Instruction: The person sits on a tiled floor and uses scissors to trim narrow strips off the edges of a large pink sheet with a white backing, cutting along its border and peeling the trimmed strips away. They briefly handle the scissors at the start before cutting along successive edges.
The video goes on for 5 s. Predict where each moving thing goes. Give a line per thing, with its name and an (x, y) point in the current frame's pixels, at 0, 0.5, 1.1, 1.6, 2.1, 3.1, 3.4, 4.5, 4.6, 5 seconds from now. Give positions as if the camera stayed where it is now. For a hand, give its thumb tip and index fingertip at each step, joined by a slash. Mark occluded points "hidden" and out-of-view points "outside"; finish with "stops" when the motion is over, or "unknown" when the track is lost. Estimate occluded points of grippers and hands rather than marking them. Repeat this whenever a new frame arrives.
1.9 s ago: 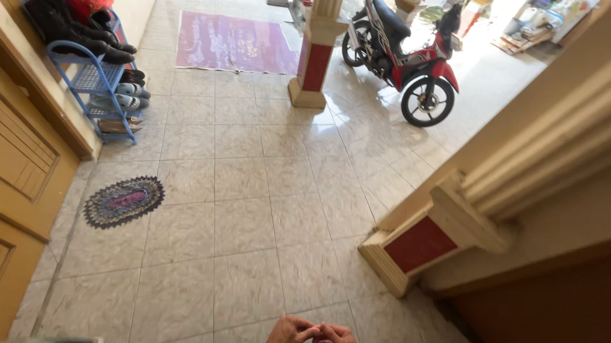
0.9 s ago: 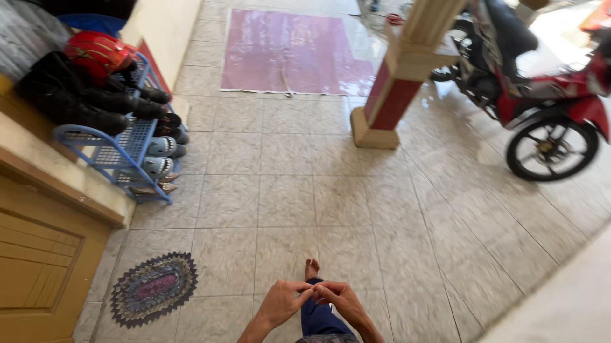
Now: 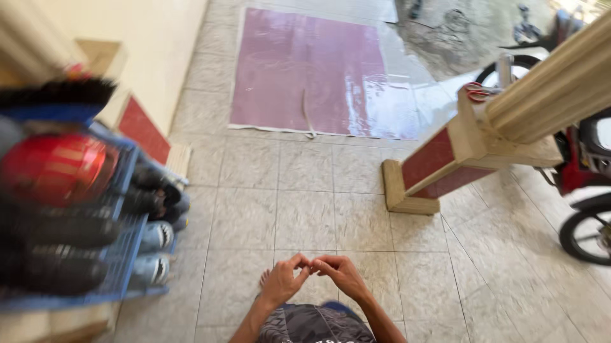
red-handled scissors: (484, 91) (484, 91) (484, 91) (487, 101) (411, 101) (275, 101) (307, 101) (274, 146) (278, 146) (289, 136)
large pink sheet: (313, 74) (313, 74) (313, 74) (313, 74) (313, 74) (313, 74) (313, 74) (313, 74) (309, 125) (289, 118)
left hand: (309, 267)/(309, 265) (337, 180)/(339, 180) (365, 109)/(369, 106) (333, 68)/(334, 69) (305, 69)/(304, 71) (237, 88)/(237, 87) (264, 108)/(264, 108) (251, 144)/(254, 152) (254, 144)/(257, 150) (259, 142)/(263, 146)
right hand: (318, 260)/(312, 262) (346, 181)/(338, 185) (403, 105)/(400, 105) (474, 93)/(486, 99) (453, 74)/(465, 82) (268, 99)/(278, 105) (315, 97)/(299, 105) (270, 143)/(271, 147) (274, 144)/(275, 148) (285, 140)/(292, 142)

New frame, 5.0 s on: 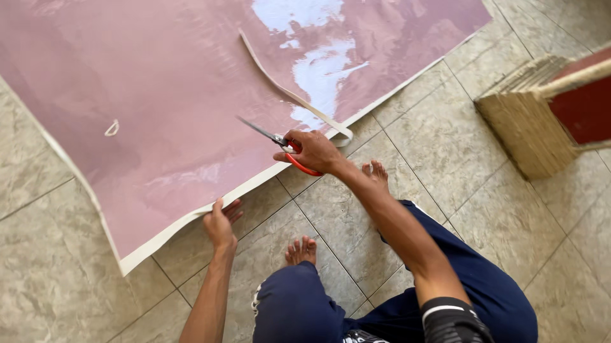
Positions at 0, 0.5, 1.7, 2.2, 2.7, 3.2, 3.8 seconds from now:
red-handled scissors: (283, 144) (326, 117) (318, 73) (375, 69) (427, 62) (438, 67) (420, 71)
large pink sheet: (215, 81) (290, 16) stops
long white trimmed strip: (286, 93) (286, 93) (268, 98) (268, 120) (374, 163) stops
left hand: (217, 194)/(227, 192) (236, 204)/(250, 204) (304, 156)/(297, 156) (296, 160)/(296, 153) (385, 112)/(379, 114) (388, 92)/(387, 94) (388, 96)/(390, 99)
right hand: (278, 158)/(290, 147) (316, 134)/(329, 117) (317, 93)/(318, 82) (370, 82)/(367, 80) (420, 73)/(417, 76) (433, 75)/(435, 81) (414, 83)/(414, 87)

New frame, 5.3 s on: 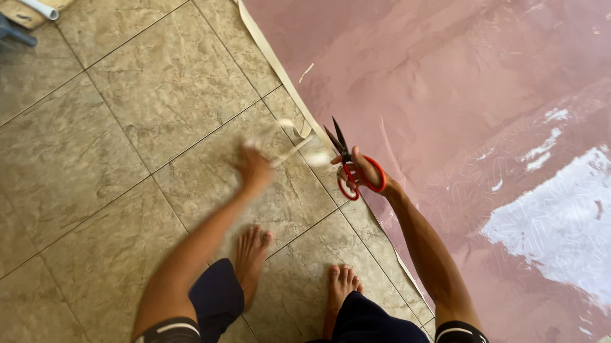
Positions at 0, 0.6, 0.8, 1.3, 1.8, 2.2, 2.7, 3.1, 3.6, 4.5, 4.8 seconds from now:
red-handled scissors: (347, 162) (329, 150) (305, 152) (250, 137) (258, 153) (261, 168) (267, 172) (260, 170) stops
long white trimmed strip: (291, 148) (269, 162) (231, 155) (185, 140) stops
left hand: (272, 170)/(255, 150) (310, 153)/(315, 144) (289, 187)/(299, 179) (230, 117)/(246, 127) (220, 135)/(186, 96) (236, 163)/(216, 140) (238, 165)/(217, 144) (234, 161)/(217, 138) (234, 161)/(227, 140) (230, 165)/(217, 136) (229, 166)/(200, 142)
right hand: (355, 146)/(335, 165) (346, 139)/(311, 150) (333, 140)/(284, 154) (280, 131)/(238, 152) (299, 152)/(235, 169) (296, 183)/(239, 179) (288, 194)/(247, 183) (294, 182)/(231, 183) (300, 174)/(229, 177) (312, 156)/(221, 179) (311, 153)/(223, 177)

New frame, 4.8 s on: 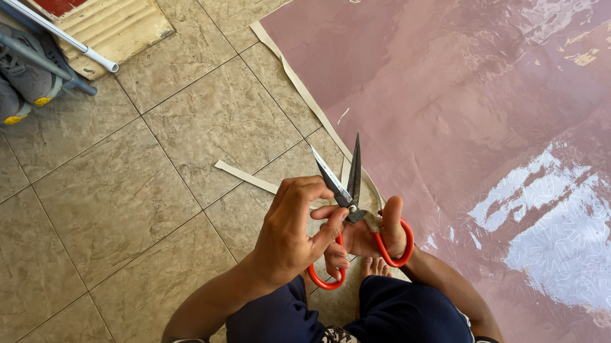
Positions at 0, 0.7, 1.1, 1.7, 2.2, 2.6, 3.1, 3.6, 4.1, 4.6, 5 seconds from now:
red-handled scissors: (353, 212) (346, 221) (342, 213) (326, 215) (324, 209) (332, 206) (358, 196) (360, 198) (366, 190) (370, 171) (368, 155)
left hand: (344, 213)/(330, 194) (335, 210)/(314, 200) (321, 204)/(307, 196) (306, 201)/(294, 189) (312, 195)/(299, 178) (316, 183)/(311, 167) (330, 155)/(353, 139) (357, 156)/(363, 144) (362, 146)/(368, 137) (337, 141)/(352, 130) (348, 128)/(344, 116)
right hand: (403, 198)/(317, 219) (394, 217)/(305, 221) (389, 192)/(302, 220) (367, 213)/(289, 212) (354, 216)/(297, 206) (350, 223)/(315, 204) (328, 235)/(360, 173) (382, 226)/(341, 188) (391, 215)/(342, 178) (348, 193)/(375, 155) (351, 176)/(384, 146)

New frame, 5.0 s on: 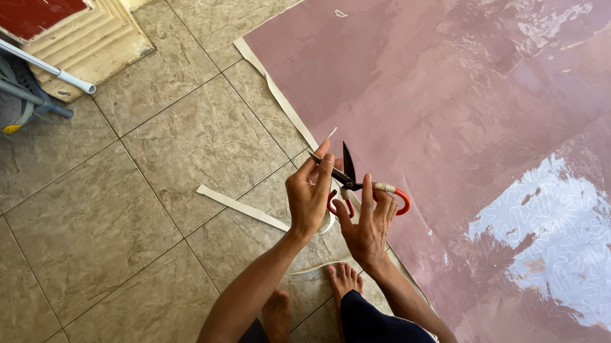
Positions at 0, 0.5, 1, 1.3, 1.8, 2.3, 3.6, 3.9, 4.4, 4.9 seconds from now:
red-handled scissors: (352, 185) (353, 185) (353, 185) (353, 183) (346, 186) (339, 186) (381, 190) (399, 214) (373, 228) (359, 205)
long white trimmed strip: (273, 221) (273, 221) (273, 221) (273, 221) (273, 221) (273, 221) (273, 221) (287, 235) (295, 243) (298, 241)
left hand: (329, 160)/(326, 144) (326, 157)/(331, 149) (323, 157)/(330, 145) (339, 168)/(326, 141) (309, 155)/(329, 152) (323, 157)/(319, 142) (326, 159)/(326, 149) (346, 188)/(340, 193) (346, 198)/(340, 202) (345, 200)/(340, 205)
right hand: (336, 205)/(368, 177) (335, 206)/(369, 176) (335, 208)/(368, 177) (336, 212)/(368, 179) (333, 217)/(362, 180) (331, 221)/(355, 183) (369, 208)/(387, 183) (390, 212)/(387, 215) (371, 223)/(369, 237) (355, 199)/(353, 211)

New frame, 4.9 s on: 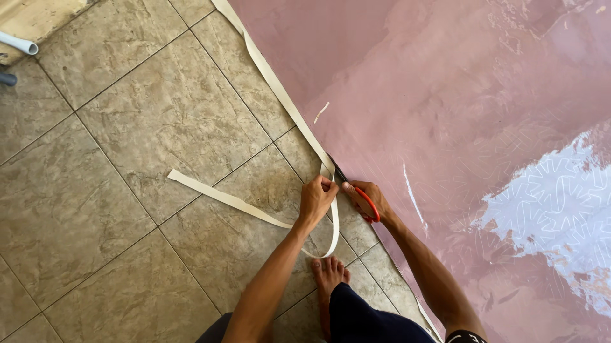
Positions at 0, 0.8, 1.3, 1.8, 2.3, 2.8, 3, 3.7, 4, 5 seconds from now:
red-handled scissors: (350, 188) (329, 155) (335, 166) (340, 174) (331, 158) (317, 133) (317, 122) (346, 155) (336, 166) (316, 126)
long white trimmed strip: (283, 224) (279, 218) (265, 191) (240, 162) (240, 162) (240, 162) (240, 162) (287, 193) (292, 194) (292, 202)
left hand: (335, 182)/(330, 186) (334, 189)/(328, 193) (262, 158)/(259, 155) (308, 133)/(310, 117) (323, 110)/(335, 100) (306, 62)/(327, 77) (301, 55)/(323, 71) (308, 117)/(306, 126) (312, 127)/(315, 129) (312, 132)/(315, 134)
right hand: (346, 182)/(344, 194) (328, 145)/(333, 170) (339, 154)/(327, 171) (345, 189)/(317, 168) (331, 179)/(313, 150) (311, 146)/(303, 126) (322, 128)/(300, 118) (342, 151)/(340, 166) (336, 160)/(332, 179) (311, 118)/(310, 135)

